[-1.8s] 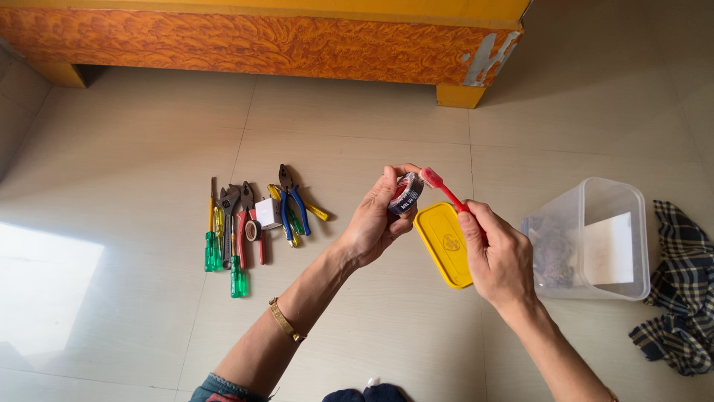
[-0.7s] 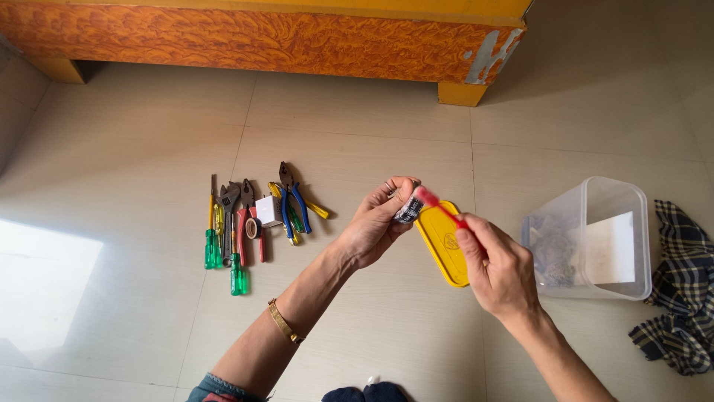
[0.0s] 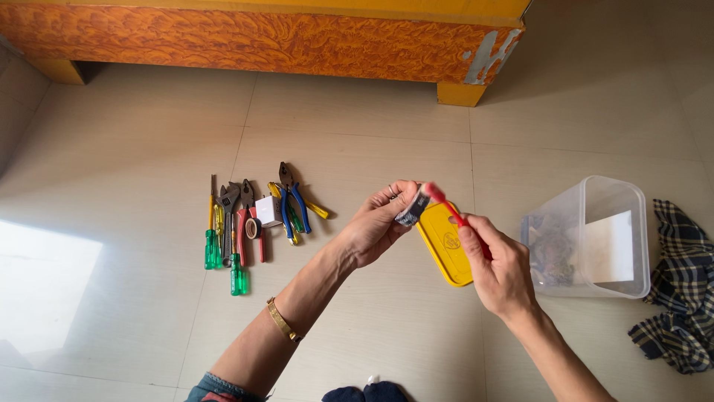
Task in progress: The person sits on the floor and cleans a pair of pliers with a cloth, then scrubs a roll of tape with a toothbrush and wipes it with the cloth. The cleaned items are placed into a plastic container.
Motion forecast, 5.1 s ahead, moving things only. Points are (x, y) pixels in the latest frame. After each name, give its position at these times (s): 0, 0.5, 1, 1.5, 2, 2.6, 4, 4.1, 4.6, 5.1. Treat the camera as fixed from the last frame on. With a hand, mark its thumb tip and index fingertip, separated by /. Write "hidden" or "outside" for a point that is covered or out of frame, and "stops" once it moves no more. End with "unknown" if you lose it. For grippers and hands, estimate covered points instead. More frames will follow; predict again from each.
black tape roll with label: (413, 208) (412, 204) (413, 202) (403, 208) (400, 205) (404, 210) (389, 197) (392, 196) (401, 206) (386, 199)
red toothbrush: (460, 220) (461, 213) (443, 235) (444, 222) (447, 220) (448, 218) (437, 218) (427, 235) (428, 222) (437, 216)
left hand: (412, 183)/(427, 190) (412, 183)/(428, 192) (412, 186)/(430, 191) (406, 179)/(411, 197) (406, 180)/(401, 203) (390, 171)/(435, 185) (378, 169)/(418, 162) (381, 169)/(420, 163) (387, 175)/(424, 172) (372, 171)/(408, 164)
right hand: (465, 231)/(457, 220) (464, 224)/(460, 218) (450, 244)/(450, 227) (449, 235)/(438, 229) (453, 227)/(442, 228) (453, 228)/(446, 227) (440, 229)/(446, 238) (431, 239)/(436, 241) (433, 233)/(438, 240) (439, 226)/(444, 233)

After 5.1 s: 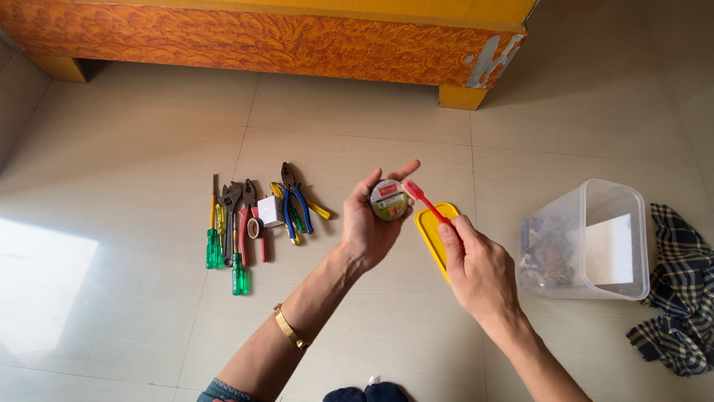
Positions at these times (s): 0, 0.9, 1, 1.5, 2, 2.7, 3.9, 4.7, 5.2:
black tape roll with label: (389, 200) (394, 202) (388, 197) (388, 194) (388, 194) (388, 190) (386, 189) (390, 203) (409, 205)
red toothbrush: (441, 218) (440, 215) (438, 225) (442, 216) (436, 224) (423, 230) (431, 220) (422, 238) (421, 249)
left hand: (376, 172)/(412, 165) (384, 174)/(416, 167) (376, 168)/(410, 160) (382, 164)/(415, 159) (384, 165)/(416, 159) (382, 164)/(412, 152) (367, 155)/(412, 152) (369, 178)/(396, 191) (393, 180)/(419, 193)
right hand: (443, 228)/(446, 235) (444, 225)/(449, 232) (441, 235)/(448, 246) (449, 224)/(458, 226) (441, 229)/(445, 233) (431, 229)/(426, 262) (437, 222)/(437, 238) (427, 242)/(426, 236) (680, 224)/(697, 208)

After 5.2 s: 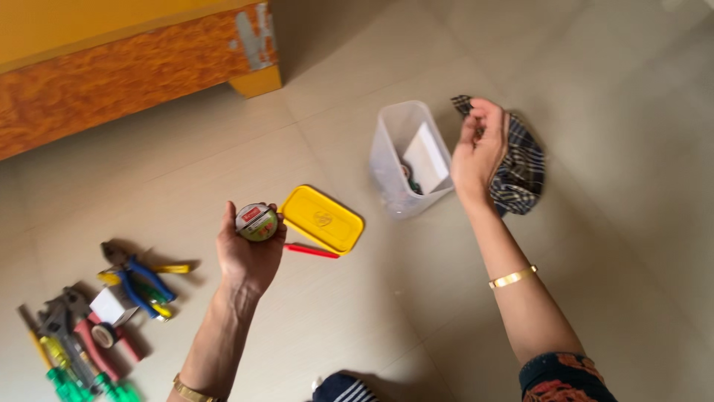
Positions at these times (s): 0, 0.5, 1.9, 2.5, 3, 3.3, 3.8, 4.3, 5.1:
black tape roll with label: (257, 221) (258, 216) (250, 217) (173, 179) (98, 136) (102, 109) (131, 126) (177, 141) (146, 184)
dark plaid cloth: (515, 162) (492, 175) (271, 207) (259, 245) (182, 242) (188, 218) (203, 222) (252, 193) (187, 234)
left hand: (227, 206)/(260, 205) (229, 198)/(264, 198) (223, 207)/(255, 192) (153, 171)/(179, 169) (103, 136)/(139, 127) (102, 105)/(119, 103) (126, 120)/(138, 102) (171, 144)/(169, 122) (71, 156)/(171, 156)
right hand: (470, 127)/(473, 110) (438, 218)/(455, 197) (253, 207)/(254, 189) (229, 180)/(149, 153) (15, 152)/(39, 132) (37, 95)/(49, 62) (75, 105)/(89, 90) (124, 63)/(202, 104) (131, 186)/(104, 157)

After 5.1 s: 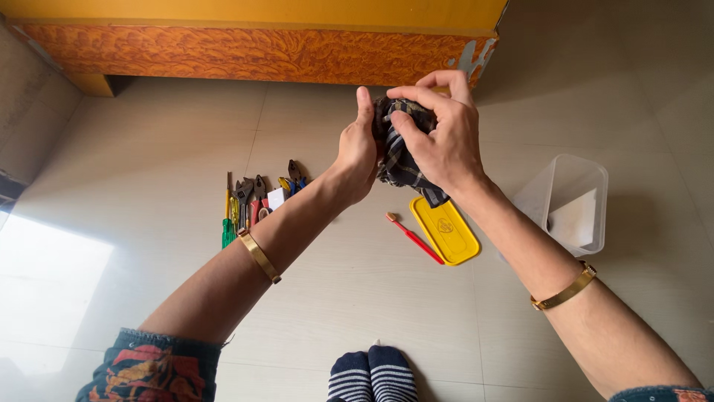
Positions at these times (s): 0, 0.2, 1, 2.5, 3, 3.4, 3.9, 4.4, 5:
black tape roll with label: (382, 125) (389, 109) (395, 125) (399, 151) (418, 162) (420, 162) (410, 153) (395, 159) (386, 175)
dark plaid cloth: (407, 156) (400, 157) (403, 192) (407, 211) (426, 190) (430, 192) (428, 201) (410, 215) (401, 211)
left hand: (362, 92)/(402, 116) (375, 80)/(400, 107) (386, 103)/(404, 116) (384, 142)/(405, 140) (404, 162)/(414, 153) (404, 159)/(421, 149) (380, 145)/(402, 127) (382, 145)/(398, 142) (383, 162)/(400, 157)
right hand: (396, 116)/(397, 94) (407, 118)/(403, 97) (409, 121)/(409, 109) (424, 144)/(413, 145) (427, 136)/(430, 125) (432, 133)/(434, 124) (431, 136)/(435, 129) (414, 152)/(417, 150) (391, 178)/(399, 166)

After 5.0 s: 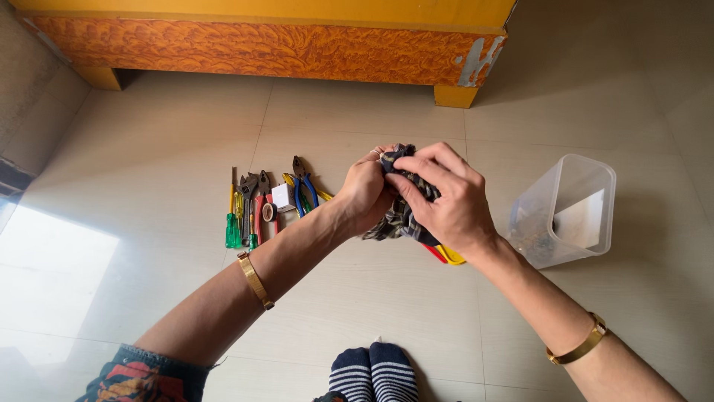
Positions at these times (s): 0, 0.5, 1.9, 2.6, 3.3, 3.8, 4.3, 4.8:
black tape roll with label: (389, 170) (392, 166) (406, 147) (418, 153) (423, 153) (410, 146) (402, 155) (408, 151)
dark plaid cloth: (404, 207) (409, 207) (431, 225) (427, 201) (437, 223) (435, 206) (429, 218) (431, 217)
left hand: (386, 157)/(403, 152) (382, 146)/(416, 158) (385, 126)/(416, 150) (416, 149)/(429, 135) (408, 146)/(416, 127) (389, 132)/(402, 122) (384, 124)/(424, 140) (378, 123)/(423, 112)
right hand: (394, 173)/(402, 161) (396, 165)/(407, 154) (401, 168)/(405, 155) (423, 143)/(430, 134) (446, 146)/(439, 149) (415, 169)/(430, 152) (410, 181)/(421, 164) (417, 171)/(426, 162)

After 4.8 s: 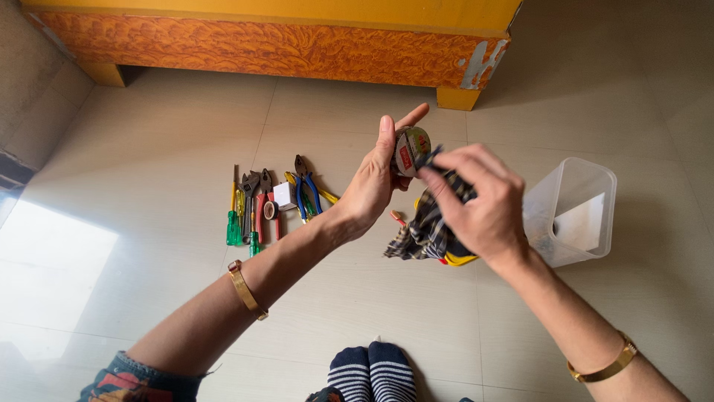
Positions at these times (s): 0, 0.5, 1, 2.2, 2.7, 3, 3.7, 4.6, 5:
black tape roll with label: (411, 151) (425, 151) (437, 178) (416, 168) (414, 154) (412, 170) (408, 149) (339, 189) (301, 213)
dark plaid cloth: (433, 218) (440, 211) (444, 223) (475, 229) (402, 268) (535, 151) (429, 213) (459, 255) (475, 293)
left hand: (382, 122)/(426, 112) (425, 164)/(420, 132) (434, 203)/(424, 135) (416, 193)/(425, 140) (409, 178)/(427, 130) (411, 192)/(430, 142) (408, 173)/(417, 123) (351, 202)/(331, 176) (315, 223)/(294, 203)
right hand: (420, 171)/(429, 163) (439, 155)/(446, 144) (445, 146)/(447, 141) (439, 192)/(432, 173) (439, 190)/(417, 159) (455, 169)/(434, 162) (440, 166)/(416, 148) (450, 217)/(448, 204) (441, 236)/(441, 220)

